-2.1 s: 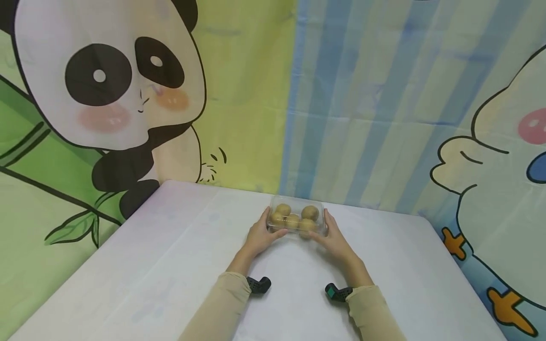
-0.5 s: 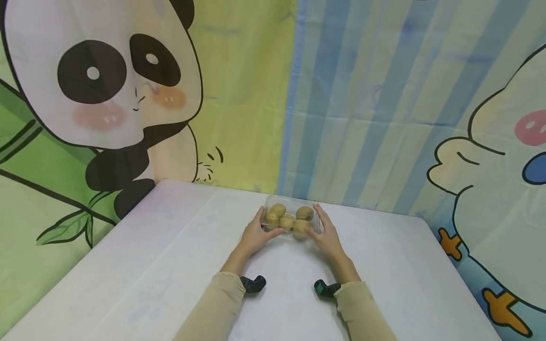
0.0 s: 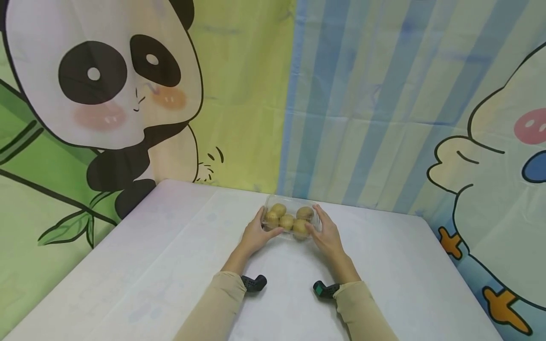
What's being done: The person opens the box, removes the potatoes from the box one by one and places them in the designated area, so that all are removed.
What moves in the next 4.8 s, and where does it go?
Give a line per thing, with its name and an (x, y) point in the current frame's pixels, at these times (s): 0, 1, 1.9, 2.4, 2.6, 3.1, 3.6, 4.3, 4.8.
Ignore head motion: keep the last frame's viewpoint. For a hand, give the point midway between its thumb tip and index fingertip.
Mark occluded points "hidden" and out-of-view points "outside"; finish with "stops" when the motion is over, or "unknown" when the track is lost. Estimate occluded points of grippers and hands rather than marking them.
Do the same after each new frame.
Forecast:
right hand: (307, 214) (309, 208) (319, 195) (325, 193) (324, 194) (304, 210) (302, 216) (299, 222) (301, 231)

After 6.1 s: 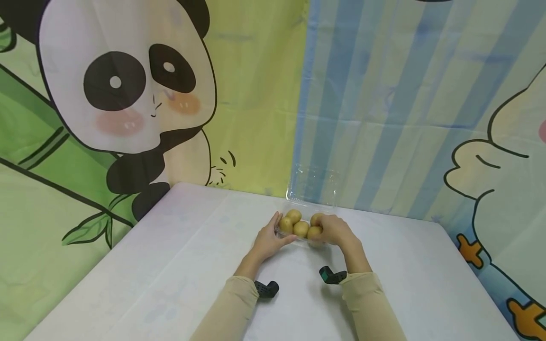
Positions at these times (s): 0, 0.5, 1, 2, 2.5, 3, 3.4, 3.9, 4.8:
yellow potato: (315, 235) (315, 231) (319, 230) (322, 228) (322, 229) (322, 228) (328, 227) (337, 226) (359, 227)
right hand: (311, 237) (310, 234) (313, 231) (314, 230) (313, 231) (316, 230) (323, 228) (331, 227) (353, 227)

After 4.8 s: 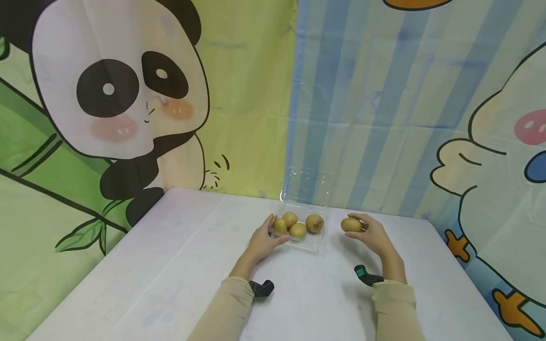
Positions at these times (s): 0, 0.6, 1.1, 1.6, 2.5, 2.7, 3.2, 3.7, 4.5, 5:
yellow potato: (351, 225) (359, 229) (359, 233) (358, 236) (358, 238) stops
right hand: (345, 225) (355, 229) (354, 233) (353, 234) (357, 232) (357, 234) (355, 237) (355, 236) (354, 232) (351, 213)

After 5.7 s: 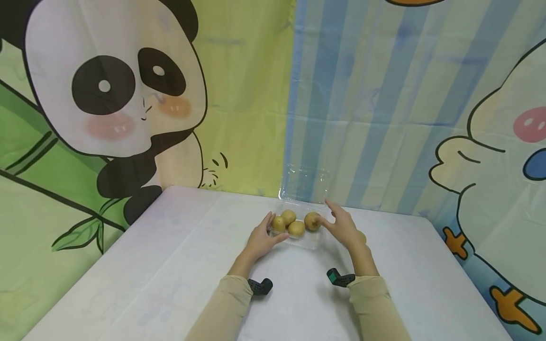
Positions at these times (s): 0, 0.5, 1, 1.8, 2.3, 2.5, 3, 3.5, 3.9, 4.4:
right hand: (320, 209) (307, 215) (308, 218) (307, 221) (309, 221) (308, 224) (306, 231) stops

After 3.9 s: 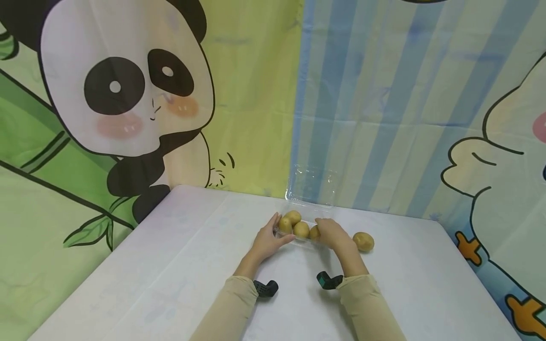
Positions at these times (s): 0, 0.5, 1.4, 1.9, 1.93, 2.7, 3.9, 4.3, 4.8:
yellow potato: (316, 233) (315, 232) (317, 227) (317, 226) (318, 226) (330, 222) (382, 228) (383, 235) (383, 238)
right hand: (313, 233) (313, 234) (311, 228) (311, 226) (311, 226) (325, 223) (377, 226) (378, 232) (378, 235)

